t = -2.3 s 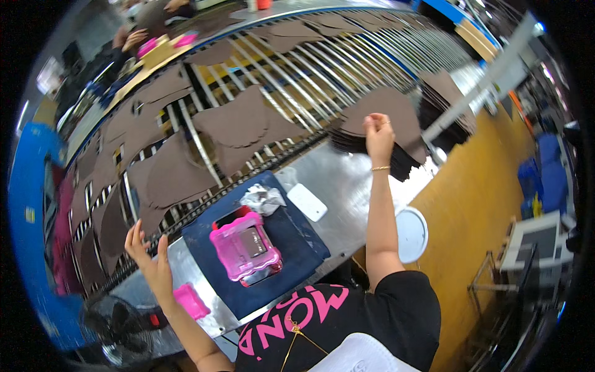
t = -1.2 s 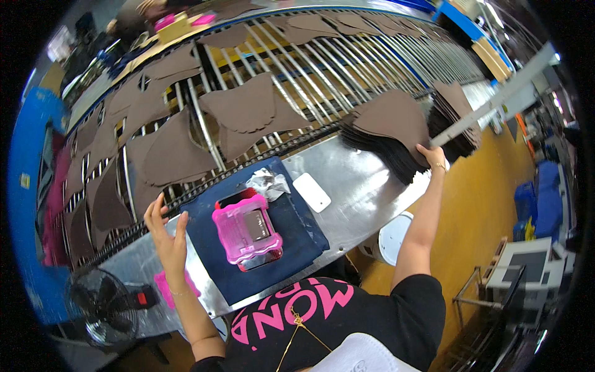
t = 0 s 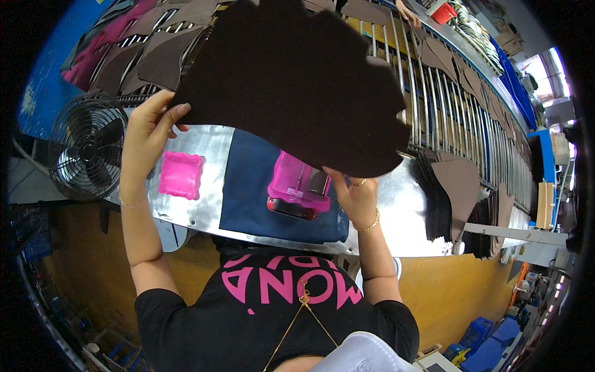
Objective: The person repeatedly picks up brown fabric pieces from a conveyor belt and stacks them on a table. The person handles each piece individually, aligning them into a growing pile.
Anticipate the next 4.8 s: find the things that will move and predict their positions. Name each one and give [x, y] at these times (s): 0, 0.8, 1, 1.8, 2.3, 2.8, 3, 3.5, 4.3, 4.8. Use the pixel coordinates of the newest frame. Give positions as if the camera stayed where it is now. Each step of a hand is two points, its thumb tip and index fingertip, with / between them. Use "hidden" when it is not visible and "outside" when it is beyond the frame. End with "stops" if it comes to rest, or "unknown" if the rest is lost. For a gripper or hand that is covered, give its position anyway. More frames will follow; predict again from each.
brown scalloped fabric piece: [293, 88] [430, 209] [464, 146] [365, 81] [344, 78] stops
brown scalloped fabric piece: [458, 184] [458, 184] [458, 184] [458, 184] [458, 184] [454, 183] [454, 183] [455, 179] [431, 77] [298, 66]
left hand: [184, 109]/[183, 104] [345, 174]/[352, 173] [410, 86]/[410, 84] [331, 74]/[365, 60] [292, 83]/[313, 58] [308, 106]/[327, 82] [304, 109]/[320, 83] [315, 124]/[336, 98] [310, 108]/[295, 63] [177, 103]/[175, 92]
right hand: [326, 171]/[329, 167] [437, 226]/[440, 223] [463, 200]/[481, 193] [357, 100]/[355, 99] [388, 120]/[380, 127] [450, 211]/[456, 222] [454, 214]/[460, 225] [464, 211]/[478, 207] [448, 155]/[445, 149] [320, 160]/[326, 152]

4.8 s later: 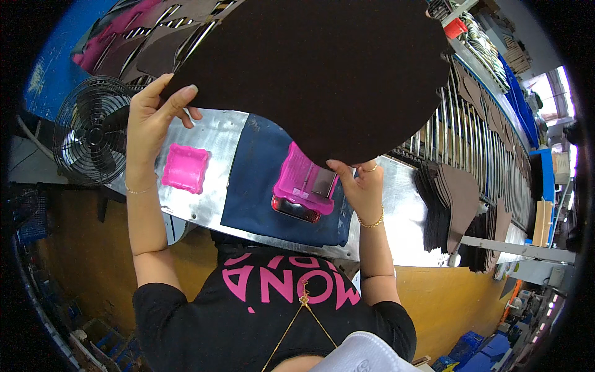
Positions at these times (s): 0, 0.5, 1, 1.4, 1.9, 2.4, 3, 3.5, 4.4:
brown scalloped fabric piece: [316, 70] [345, 151] [445, 192] [386, 30] [330, 10] [327, 18] [305, 19] stops
brown scalloped fabric piece: [462, 195] [462, 195] [462, 195] [462, 195] [462, 195] [462, 195] [462, 195] [451, 166] [387, 63]
left hand: [193, 94]/[192, 84] [248, 130]/[248, 129] [347, 185]/[350, 173] [259, 126]/[259, 111] [223, 176]/[219, 166] [223, 176]/[219, 165] [234, 164]/[228, 149] [243, 163]/[236, 146] [290, 98]/[290, 81]
right hand: [328, 164]/[334, 157] [363, 199]/[365, 196] [447, 243]/[451, 236] [420, 85]/[422, 81] [344, 33]/[346, 31] [351, 33]/[360, 33] [454, 219]/[455, 234] [449, 202]/[456, 209] [439, 152]/[439, 143]

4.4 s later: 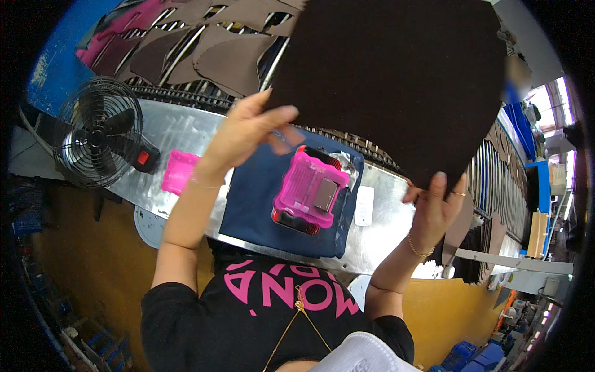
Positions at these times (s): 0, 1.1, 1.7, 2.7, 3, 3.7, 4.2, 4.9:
brown scalloped fabric piece: [390, 79] [416, 233] [424, 119] [404, 101] stops
brown scalloped fabric piece: hidden [457, 209] [457, 209] [452, 206] [453, 209] [467, 132] [318, 98] [406, 246]
left hand: [291, 112]/[292, 94] [319, 200]/[325, 196] [277, 143]/[281, 107] [252, 124]/[256, 106] [247, 131]/[251, 112] [287, 126]/[285, 97] [188, 117]/[188, 109] [321, 196]/[324, 191]
right hand: [437, 170]/[438, 161] [407, 249]/[408, 247] [403, 145]/[409, 138] [445, 243]/[450, 248] [446, 240]/[446, 251] [472, 208]/[474, 199] [326, 188]/[333, 178] [408, 245]/[413, 240]

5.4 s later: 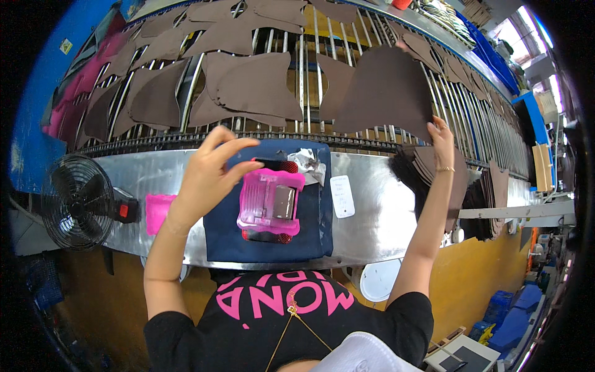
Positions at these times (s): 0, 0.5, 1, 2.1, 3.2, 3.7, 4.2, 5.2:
brown scalloped fabric piece: [389, 93] [349, 100] stops
brown scalloped fabric piece: [454, 181] [454, 181] [444, 170] [461, 146] [283, 194] [410, 224] [395, 94] [331, 71]
left hand: [259, 167]/[255, 144] [201, 168]/[198, 146] [201, 156]/[202, 141] [208, 160]/[212, 155] [206, 178]/[206, 177] [314, 200]/[309, 195] [317, 25]/[316, 21] [161, 161]/[149, 142]
right hand: [429, 124]/[431, 118] [410, 122]/[418, 117] [444, 207]/[453, 215] [469, 191]/[473, 184] [337, 211]/[330, 201] [416, 243]/[420, 246] [438, 128]/[441, 139] [349, 92]/[346, 102]

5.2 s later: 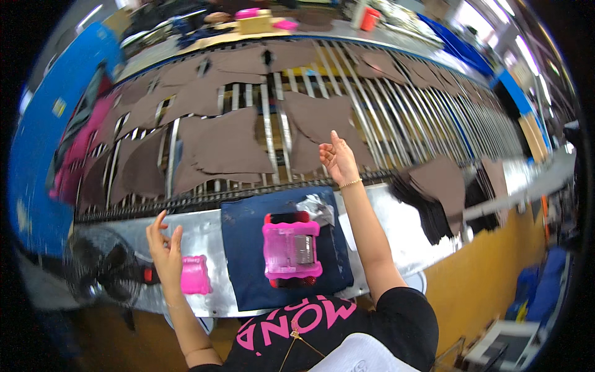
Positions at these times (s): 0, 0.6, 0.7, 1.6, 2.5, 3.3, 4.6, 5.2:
brown scalloped fabric piece: [442, 183] [437, 178] [440, 179] [236, 199] [402, 257] [306, 135] [298, 115] [297, 124]
brown scalloped fabric piece: hidden hidden hidden [438, 187] [438, 187] [438, 187] [398, 139] [382, 138]
left hand: [178, 228]/[164, 212] [209, 218]/[198, 198] [210, 221]/[199, 201] [164, 223]/[163, 213] [317, 243]/[323, 239] [370, 161]/[370, 157] [307, 152]/[303, 150] [302, 159]/[299, 157]
right hand: [337, 132]/[336, 141] [445, 212]/[457, 216] [446, 211]/[456, 215] [310, 224]/[313, 211] [419, 250]/[420, 249] [350, 164]/[353, 153] [407, 169]/[403, 175] [385, 167]/[384, 172]

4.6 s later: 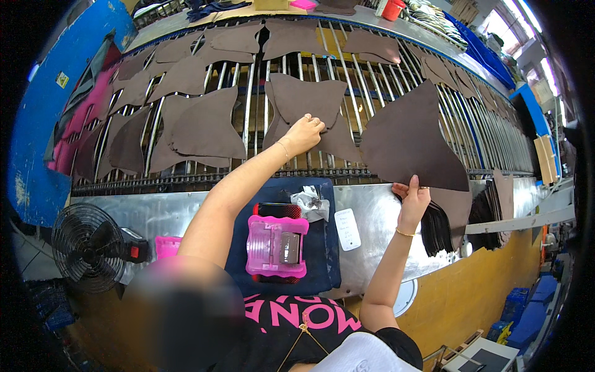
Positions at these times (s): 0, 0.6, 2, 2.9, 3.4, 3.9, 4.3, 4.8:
brown scalloped fabric piece: [307, 100] [304, 108] [268, 107] stops
brown scalloped fabric piece: [412, 141] [394, 136] [310, 122] stops
brown scalloped fabric piece: [454, 206] [454, 206] [446, 189] [388, 126] [180, 237] [321, 282] [419, 244] [260, 51]
left hand: [312, 139]/[309, 136] [306, 146]/[304, 143] [223, 189]/[221, 178] [260, 184]/[243, 144] [136, 208]/[135, 196] [225, 227]/[226, 224] [302, 239]/[305, 231] [222, 211]/[214, 197]
right hand: [417, 174]/[411, 180] [393, 168]/[391, 173] [451, 222]/[460, 228] [452, 192]/[454, 181] [290, 230]/[293, 222] [350, 257]/[346, 251] [440, 250]/[442, 242] [332, 75]/[333, 69]

